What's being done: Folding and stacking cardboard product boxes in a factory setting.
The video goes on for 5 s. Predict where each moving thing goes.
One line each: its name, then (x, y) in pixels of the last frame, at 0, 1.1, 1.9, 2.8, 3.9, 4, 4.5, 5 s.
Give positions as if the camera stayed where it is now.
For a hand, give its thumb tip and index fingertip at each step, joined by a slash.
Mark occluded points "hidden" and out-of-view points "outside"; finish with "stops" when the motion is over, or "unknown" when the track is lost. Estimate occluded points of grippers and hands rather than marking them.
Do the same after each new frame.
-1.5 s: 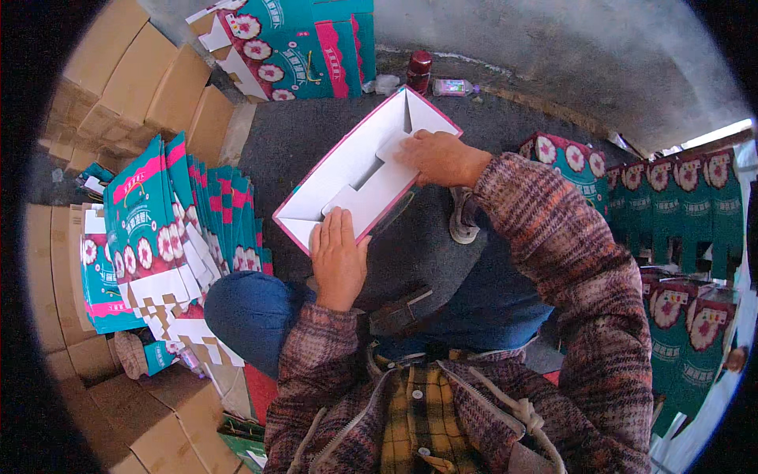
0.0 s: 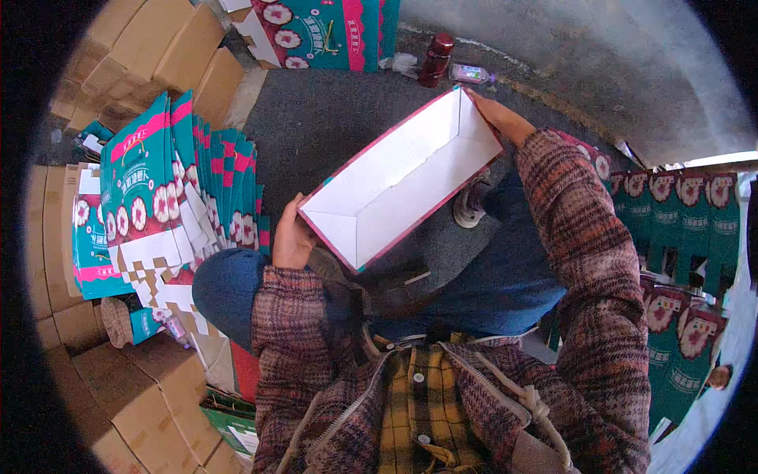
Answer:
teal and pink cardboard gift box: (400, 178) (387, 169) (388, 179) (387, 181) (573, 161) (579, 172) (590, 182) (592, 187)
left hand: (294, 192)/(314, 192) (318, 190)/(315, 185) (304, 202)/(307, 195) (334, 205)/(327, 194) (531, 171)/(531, 149) (541, 181)/(540, 157) (558, 183)/(551, 180) (418, 221)/(419, 215)
right hand: (464, 88)/(458, 112) (438, 128)/(448, 128) (449, 154)/(454, 113) (462, 181)/(456, 152) (620, 214)/(633, 208) (616, 227)/(626, 223) (587, 204)/(612, 201) (566, 192)/(588, 179)

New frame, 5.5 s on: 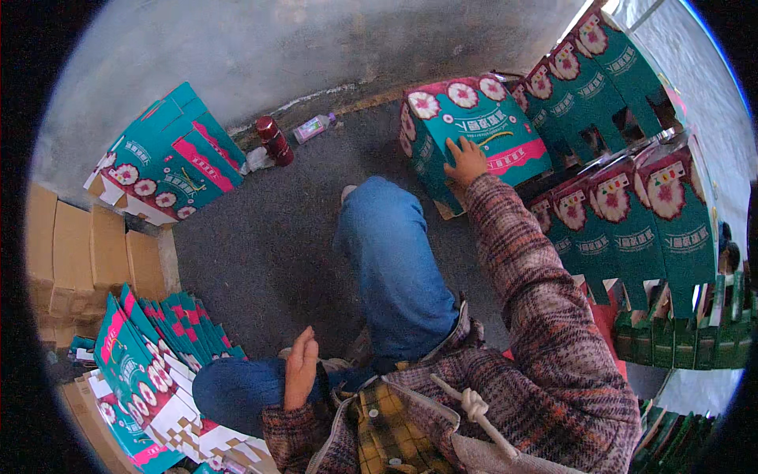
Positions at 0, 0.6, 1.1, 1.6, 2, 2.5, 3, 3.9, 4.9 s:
teal and pink cardboard gift box: (471, 136) (450, 135) (457, 123) stops
teal and pink cardboard gift box: (136, 370) (136, 370) (136, 370) (134, 378) (128, 391) (114, 382) (221, 304) (195, 271) (211, 266)
left hand: (311, 340)/(310, 327) (313, 353)/(301, 339) (196, 388)/(186, 378) (171, 386)/(170, 377) (154, 410)/(157, 398) (185, 448)/(185, 444) (149, 349)/(139, 336) (240, 276)/(209, 256) (206, 277)/(176, 267)
right hand: (444, 165)/(448, 137) (440, 159)/(439, 132) (345, 185)/(327, 144) (338, 263)/(311, 246) (341, 259)/(317, 243) (339, 259)/(319, 241) (278, 213)/(255, 156) (193, 250)/(220, 261) (205, 239)/(217, 233)

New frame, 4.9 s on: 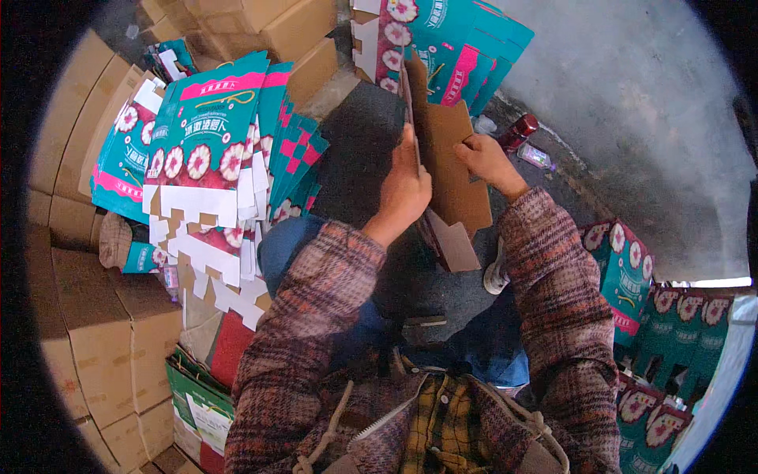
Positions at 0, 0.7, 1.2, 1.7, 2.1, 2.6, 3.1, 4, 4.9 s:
teal and pink cardboard gift box: (441, 166) (492, 178) (492, 185) (489, 192) (488, 193) (480, 190) (470, 189) (462, 199) (462, 194)
left hand: (424, 166)/(405, 127) (425, 237)/(453, 193) (446, 259)/(456, 216) (456, 235)/(460, 203) (470, 263)/(472, 235) (430, 231)/(429, 208) (436, 235)/(431, 204) (355, 184)/(370, 189) (350, 213)/(359, 211)
right hand: (453, 143)/(457, 150) (530, 139)/(534, 122) (527, 119)/(532, 91) (537, 150)/(516, 131) (533, 156)/(529, 152) (533, 153)/(526, 166) (495, 202)/(487, 169) (542, 151)/(525, 157) (544, 183)/(529, 184)

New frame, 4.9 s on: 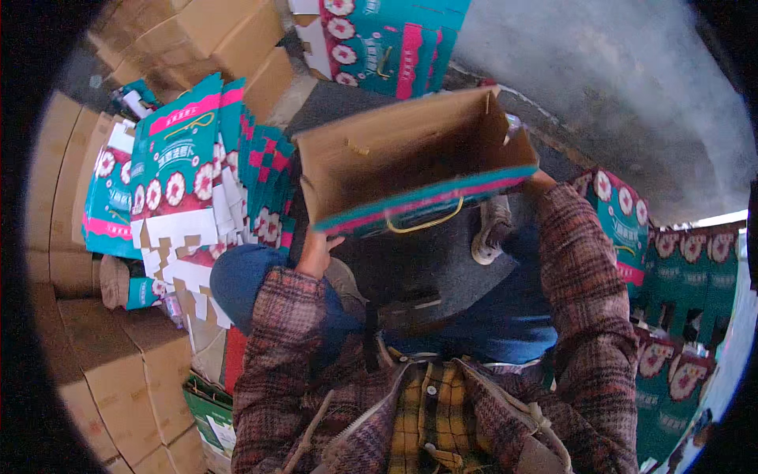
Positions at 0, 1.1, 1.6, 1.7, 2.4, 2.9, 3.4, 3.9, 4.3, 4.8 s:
teal and pink cardboard gift box: (415, 166) (423, 202) (416, 202) (413, 203) (420, 206) (427, 200) (592, 156) (646, 225) (641, 220) (634, 210)
left hand: (317, 208)/(327, 206) (367, 216)/(361, 209) (344, 209)/(336, 200) (327, 200)/(333, 198) (372, 221)/(345, 195) (380, 217)/(374, 215) (532, 185)/(519, 148) (638, 251)/(627, 234) (606, 258)/(606, 236) (324, 232)/(304, 199)
right hand: (505, 141)/(493, 146) (485, 131)/(478, 142) (476, 187)/(478, 151) (475, 187)/(478, 153) (485, 219)/(484, 196) (479, 184)/(492, 178) (646, 208)/(657, 193) (661, 293)/(669, 296) (621, 225)/(642, 211) (628, 239)/(640, 219)

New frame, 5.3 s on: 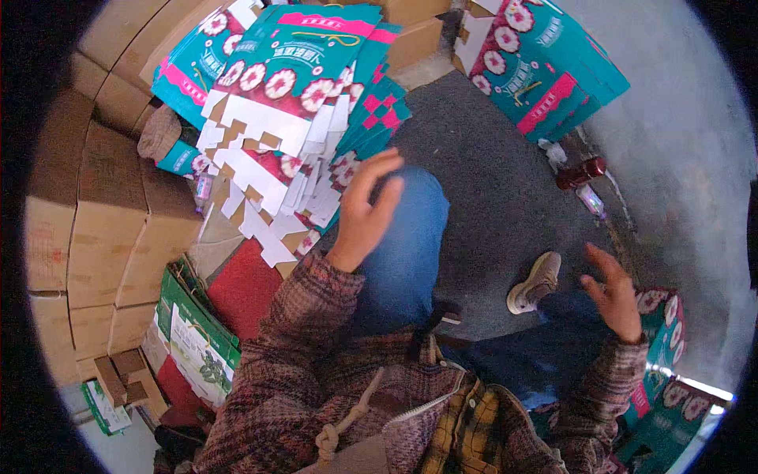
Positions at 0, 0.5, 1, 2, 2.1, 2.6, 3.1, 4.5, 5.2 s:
teal and pink cardboard gift box: (290, 69) (292, 65) (286, 62) (519, 187) (517, 184) (544, 207) (533, 196) stops
left hand: (404, 182)/(398, 157) (313, 104)/(321, 104) (268, 94)/(279, 92) (450, 119)/(456, 99) (463, 119)/(465, 99) (516, 276)/(523, 198) (497, 200)/(504, 158) (482, 269)/(498, 227) (520, 290)/(528, 250)
right hand: (594, 277)/(599, 245) (557, 270)/(559, 240) (557, 273)/(560, 244) (612, 256)/(606, 230) (588, 247)/(580, 243) (570, 198)/(551, 209) (577, 178)/(569, 189) (583, 141)/(592, 146) (571, 169)/(577, 163)

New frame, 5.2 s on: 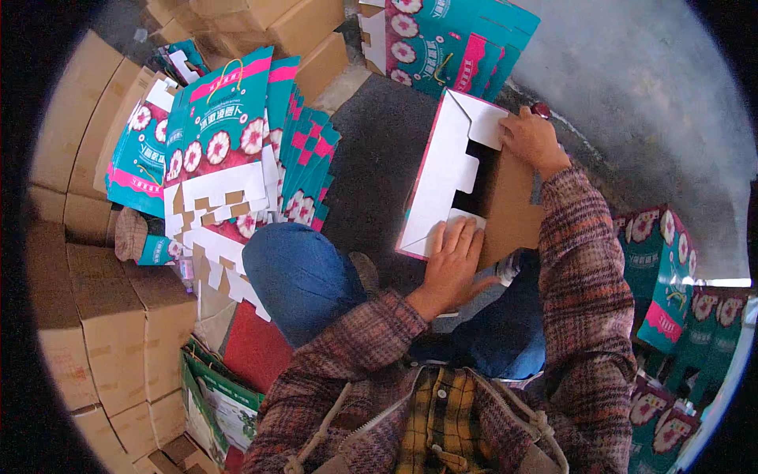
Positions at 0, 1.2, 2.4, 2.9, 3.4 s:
teal and pink cardboard gift box: (468, 184) (434, 184) (446, 218) (460, 191) (455, 207)
left hand: (490, 273)/(483, 232) (420, 237)/(411, 205) (351, 209)/(364, 206) (358, 198)/(373, 197) (393, 207)/(390, 202)
right hand: (504, 132)/(509, 123) (483, 201)/(466, 167) (531, 150)/(508, 160) (544, 178)/(529, 179) (503, 178)/(509, 180)

